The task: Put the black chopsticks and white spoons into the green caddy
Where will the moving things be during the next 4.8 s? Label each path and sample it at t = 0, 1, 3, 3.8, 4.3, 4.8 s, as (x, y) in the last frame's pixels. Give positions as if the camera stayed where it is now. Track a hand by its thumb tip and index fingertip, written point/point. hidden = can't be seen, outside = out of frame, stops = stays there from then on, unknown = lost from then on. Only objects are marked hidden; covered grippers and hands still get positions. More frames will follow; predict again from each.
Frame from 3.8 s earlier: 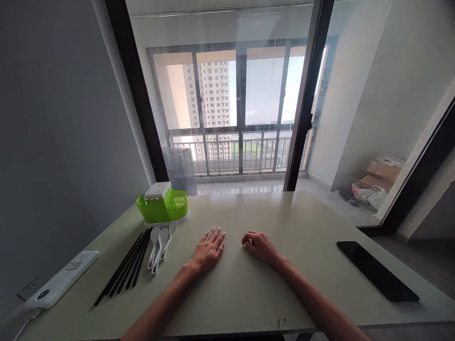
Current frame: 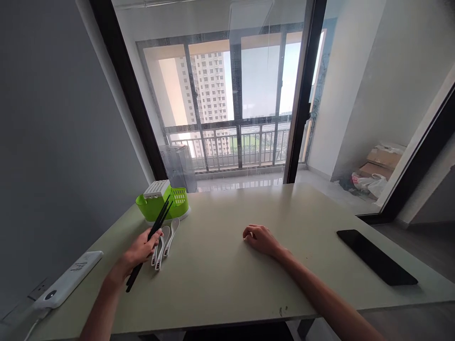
pair of black chopsticks: (150, 243) (230, 230) (221, 259) stops
pair of black chopsticks: (150, 243) (230, 230) (223, 261) stops
pair of black chopsticks: (150, 243) (230, 230) (218, 260) stops
white spoon: (171, 236) (171, 236) (179, 227) (251, 229) (247, 233) (248, 247)
two white spoons: (160, 246) (160, 246) (173, 230) (245, 230) (245, 233) (243, 247)
left hand: (165, 229)/(161, 238) (221, 248)/(222, 239) (175, 240)/(172, 238) (238, 246)/(241, 239) (243, 249)/(246, 241) (238, 225)/(227, 213)
right hand: (250, 236)/(244, 240) (250, 236)/(245, 239) (250, 237)/(245, 240) (257, 215)/(252, 216) (248, 224)/(245, 223) (249, 225)/(246, 222)

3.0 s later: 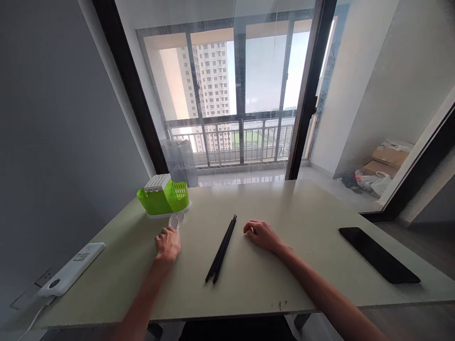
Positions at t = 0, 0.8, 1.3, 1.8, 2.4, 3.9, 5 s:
green utensil caddy: (164, 198) (164, 198) (164, 198) (164, 198) hidden (237, 198) (237, 198)
white spoon: (179, 221) (251, 224) (248, 228) (246, 243) stops
two white spoons: (173, 224) (245, 225) (246, 228) (240, 246) stops
left hand: (175, 234)/(172, 231) (238, 240)/(241, 234) (243, 244)/(246, 235) (238, 220)/(227, 207) unknown
right hand: (251, 232)/(245, 235) (257, 210)/(252, 211) (248, 219)/(245, 219) (250, 220)/(246, 217) (257, 214)/(255, 212) (255, 216)/(253, 215) (229, 242)/(228, 250)

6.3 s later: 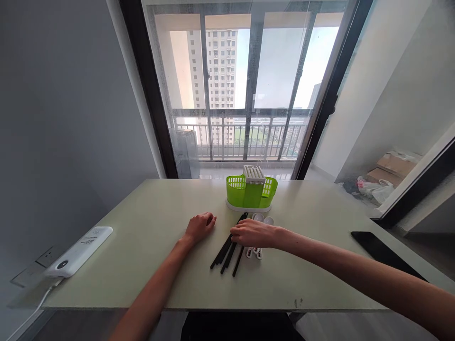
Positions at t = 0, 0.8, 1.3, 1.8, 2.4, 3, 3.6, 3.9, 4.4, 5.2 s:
pair of black chopsticks: (233, 245) (233, 241) (238, 209) (214, 191) (223, 206) (221, 207) (220, 206) (220, 207) (224, 181) (233, 175)
left hand: (215, 218)/(212, 224) (216, 218)/(213, 225) (220, 210)/(230, 226) (214, 206)/(218, 216) (225, 218)/(232, 225) (227, 220)/(232, 217) (226, 220)/(231, 222) (227, 221)/(231, 224) (225, 220)/(228, 219) (225, 222)/(227, 226)
right hand: (236, 239)/(240, 241) (234, 234)/(238, 236) (236, 213)/(234, 215) (226, 186)/(224, 174) (214, 181)/(224, 198) (211, 187)/(222, 201) (216, 184)/(220, 193) (219, 183)/(222, 190) (235, 150)/(239, 159) (238, 156)/(240, 160)

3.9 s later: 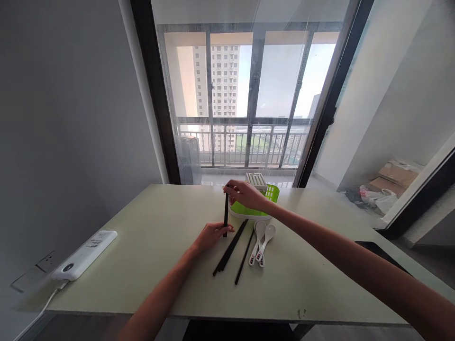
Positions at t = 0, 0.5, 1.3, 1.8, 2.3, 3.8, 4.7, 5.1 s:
pair of black chopsticks: (226, 212) (233, 187) (238, 181) stops
pair of black chopsticks: (245, 255) (245, 255) (245, 255) (245, 255) (245, 255) (230, 239) (207, 205) (217, 210)
left hand: (231, 227)/(234, 230) (229, 226)/(232, 225) (228, 228)/(230, 233) (231, 231)/(231, 236) (232, 233)/(230, 237) (229, 223)/(231, 235) (210, 207)/(208, 205) (219, 214)/(217, 211)
right hand: (224, 189)/(227, 195) (240, 158)/(243, 166) (242, 163)/(243, 167) (234, 176)/(232, 172) (246, 257)/(246, 261) (232, 247)/(235, 253) (224, 211)/(218, 209) (211, 197)/(212, 196)

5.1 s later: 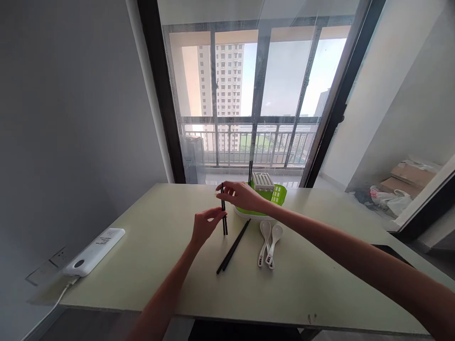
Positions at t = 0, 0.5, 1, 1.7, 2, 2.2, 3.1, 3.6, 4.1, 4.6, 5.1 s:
pair of black chopsticks: (224, 209) (230, 211) (253, 165) (250, 181) stops
pair of black chopsticks: (234, 246) (234, 246) (234, 246) (234, 246) (234, 246) (234, 246) (231, 234) (230, 209) (230, 210) (232, 197) (250, 167)
left hand: (225, 213)/(223, 210) (232, 224)/(232, 222) (232, 226)/(233, 228) (233, 229)/(234, 230) (234, 229)/(233, 230) (233, 226)/(233, 230) (235, 225)/(237, 232) (231, 219)/(236, 225) (231, 220)/(238, 226) (233, 223)/(236, 226) (222, 211)/(228, 217)
right hand: (217, 196)/(218, 194) (227, 189)/(234, 196) (257, 141)/(261, 150) (247, 165)/(249, 166) (242, 167)/(241, 166) (237, 207)/(234, 206) (242, 219)/(244, 221) (230, 204)/(232, 205) (225, 200)/(234, 207) (233, 173)/(241, 179) (251, 144)/(256, 150)

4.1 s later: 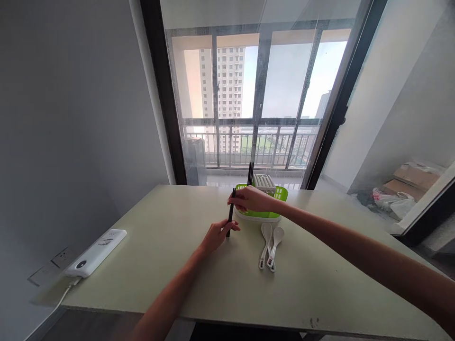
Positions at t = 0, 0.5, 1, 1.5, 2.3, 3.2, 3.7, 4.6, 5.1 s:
pair of black chopsticks: (231, 212) (233, 199) (251, 168) (250, 180) stops
white spoon: (275, 245) (275, 245) (275, 245) (275, 245) (275, 245) (287, 239) (267, 178) (250, 194) (248, 194)
left hand: (233, 222)/(239, 227) (234, 225)/(237, 228) (223, 213)/(229, 219) (222, 213)/(231, 222) (227, 215)/(233, 224) (230, 218)/(234, 224) (232, 221)/(234, 224) (234, 224)/(235, 230) (234, 224)/(235, 230)
right hand: (227, 202)/(236, 209) (235, 174)/(242, 180) (252, 146)/(257, 152) (243, 164)/(247, 166) (267, 212)/(268, 214) (291, 220)/(293, 230) (279, 167)/(279, 170) (255, 194)/(255, 196) (262, 202)/(261, 200)

